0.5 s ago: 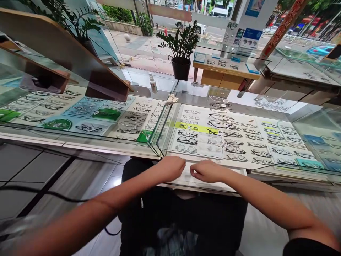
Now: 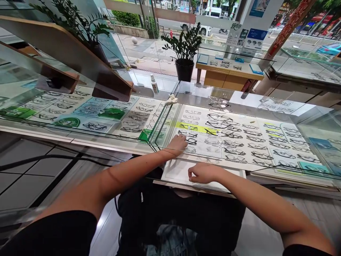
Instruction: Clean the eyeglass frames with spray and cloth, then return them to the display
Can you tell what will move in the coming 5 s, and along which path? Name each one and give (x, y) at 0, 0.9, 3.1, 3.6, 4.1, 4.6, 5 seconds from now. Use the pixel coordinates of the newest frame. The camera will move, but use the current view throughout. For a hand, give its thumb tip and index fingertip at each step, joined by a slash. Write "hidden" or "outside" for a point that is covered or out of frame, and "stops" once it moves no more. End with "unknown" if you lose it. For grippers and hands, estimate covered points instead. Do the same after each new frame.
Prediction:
thin dark-rimmed eyeglasses: (187, 149) (194, 167) (215, 131) stops
thick black-rimmed eyeglasses: (190, 142) (190, 142) hidden (194, 166) (200, 118) (192, 127) (188, 128)
left hand: (185, 147)/(185, 148) (187, 165)/(186, 167) unknown
right hand: (191, 180)/(191, 179) (192, 188)/(195, 189) stops

